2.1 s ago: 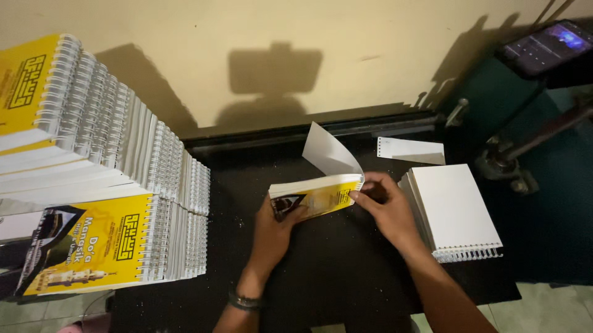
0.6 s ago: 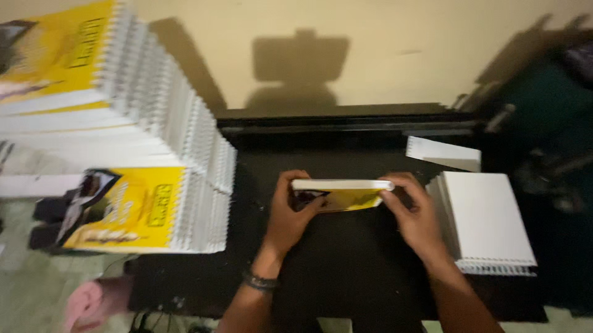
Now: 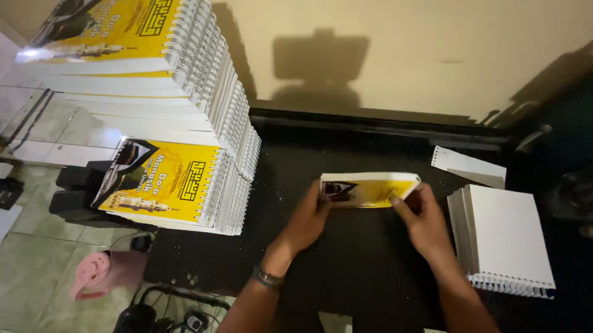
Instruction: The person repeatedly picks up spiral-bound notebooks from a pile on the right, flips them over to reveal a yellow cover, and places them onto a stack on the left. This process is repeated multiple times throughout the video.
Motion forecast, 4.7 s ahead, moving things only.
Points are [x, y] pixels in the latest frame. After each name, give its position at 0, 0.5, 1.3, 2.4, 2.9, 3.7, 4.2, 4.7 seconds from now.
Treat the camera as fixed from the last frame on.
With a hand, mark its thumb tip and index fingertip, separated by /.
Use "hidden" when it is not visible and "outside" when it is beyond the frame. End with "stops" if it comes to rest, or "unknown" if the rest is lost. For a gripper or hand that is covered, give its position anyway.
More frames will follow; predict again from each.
spiral notebook with yellow cover: [369, 191] [425, 273] outside [375, 259] [173, 235] [130, 194] [145, 185] [144, 183]
left hand: [335, 200]/[338, 182] [406, 316]/[411, 276] [424, 328]/[445, 310] [318, 287]/[316, 258] [95, 261]/[80, 263] [95, 221]/[68, 194] [72, 194]/[89, 220] [53, 241]/[48, 228]
right hand: [393, 200]/[401, 186] [456, 250]/[440, 233] [496, 310]/[485, 296] [413, 271]/[414, 245] [243, 284]/[240, 221] [186, 228]/[187, 188] [179, 206]/[217, 162] [241, 240]/[266, 195]

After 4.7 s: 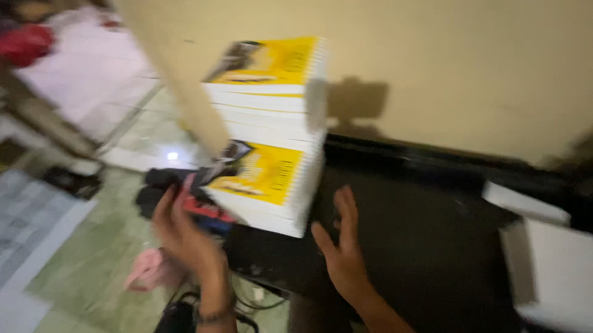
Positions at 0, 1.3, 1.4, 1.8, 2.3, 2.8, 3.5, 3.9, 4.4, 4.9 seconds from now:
spiral notebook with yellow cover: [563, 273] [589, 313] [528, 284] [435, 298] [407, 279] [419, 293] [420, 279] [417, 249] [412, 250] [412, 250]
left hand: [186, 205]/[183, 196] [399, 270]/[404, 256] [414, 277]/[416, 260] [438, 294]/[423, 267] [406, 278]/[400, 265] [423, 287]/[417, 255] [399, 282]/[390, 254] [387, 258]/[375, 231] [397, 277]/[377, 243] [395, 286]/[367, 236]
right hand: [318, 227]/[338, 195] outside [587, 295]/[567, 282] [460, 289]/[450, 276] [429, 277]/[421, 266] [452, 288]/[439, 269] [452, 273]/[447, 253] [454, 227]/[458, 214] [440, 287]/[449, 266] [444, 302]/[474, 269]

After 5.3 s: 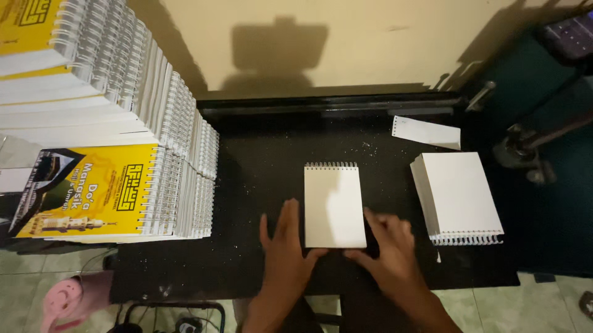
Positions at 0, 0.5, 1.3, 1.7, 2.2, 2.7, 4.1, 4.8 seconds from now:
spiral notebook with yellow cover: [334, 206] [333, 146] [333, 146] [334, 144] [336, 144] [334, 147] [336, 147] [353, 212]
left hand: [323, 248]/[295, 202] [328, 179]/[301, 139] [330, 179]/[301, 140] [331, 178]/[303, 141] [333, 177]/[307, 140] [331, 178]/[306, 144] [334, 183]/[303, 142] [325, 211]/[316, 194]
right hand: [347, 252]/[369, 206] [346, 181]/[360, 152] [345, 180]/[359, 151] [345, 180]/[360, 150] [347, 181]/[361, 151] [346, 183]/[359, 151] [347, 182]/[361, 152] [376, 210]/[386, 190]

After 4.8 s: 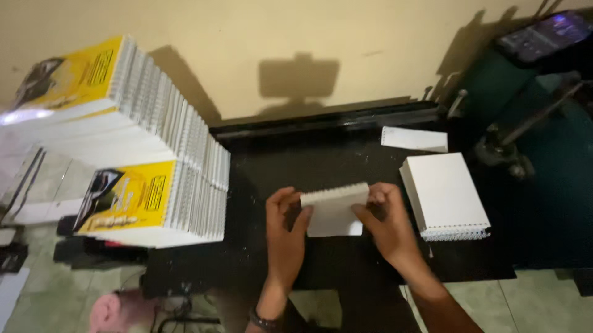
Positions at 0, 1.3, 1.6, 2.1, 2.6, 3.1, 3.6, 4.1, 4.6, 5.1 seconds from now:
spiral notebook with yellow cover: [335, 210] [324, 242] [328, 251] [305, 237] [316, 251] [313, 246] [317, 241] [323, 234] [164, 196] [141, 187]
left hand: [307, 209]/[301, 196] [310, 268]/[306, 253] [322, 279]/[313, 254] [287, 270]/[274, 248] [298, 274]/[277, 249] [288, 256]/[264, 240] [278, 257]/[270, 247] [265, 277]/[258, 240] [47, 255]/[42, 229] [40, 246]/[45, 217]
right hand: [356, 208]/[366, 191] [333, 287]/[335, 223] [326, 285]/[329, 226] [380, 226]/[379, 222] [340, 251]/[334, 228] [342, 242]/[343, 233] [341, 239]/[340, 227] [342, 244]/[343, 228] [189, 250]/[180, 213] [143, 234]/[138, 203]

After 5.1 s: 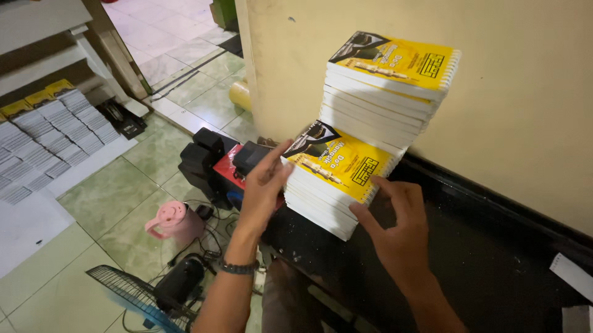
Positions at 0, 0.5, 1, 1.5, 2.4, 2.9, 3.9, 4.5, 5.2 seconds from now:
left hand: [291, 164]/[291, 142] [293, 164]/[294, 144] [295, 158]/[300, 147] [340, 245]/[336, 232] [388, 252]/[368, 220] [411, 284]/[410, 263] [475, 317]/[482, 303] outside outside
right hand: [357, 207]/[373, 181] [359, 208]/[396, 179] [351, 214]/[394, 187] [432, 332]/[442, 307] outside/[481, 330] outside outside outside outside

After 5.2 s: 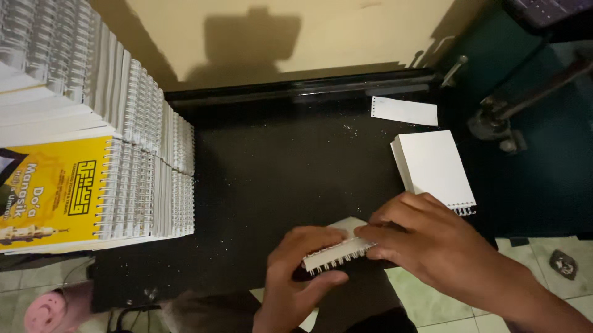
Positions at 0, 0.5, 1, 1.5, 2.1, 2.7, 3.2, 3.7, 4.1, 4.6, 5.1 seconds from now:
spiral notebook with white outer page: [338, 252] [341, 262] [348, 268] [338, 237] [327, 196] [324, 194] [315, 146] [316, 132] stops
left hand: [346, 274]/[340, 241] [349, 278]/[349, 244] [359, 280]/[349, 233] [330, 252]/[310, 217] [319, 224]/[285, 199] [326, 244]/[289, 202] [312, 182]/[286, 143] [312, 164]/[281, 127] stops
right hand: [373, 253]/[359, 235] [379, 267]/[361, 239] [382, 257]/[367, 239] [358, 231]/[348, 211] [355, 175]/[355, 155] [346, 223]/[354, 193] [329, 182]/[342, 143] [327, 166]/[342, 134] stops

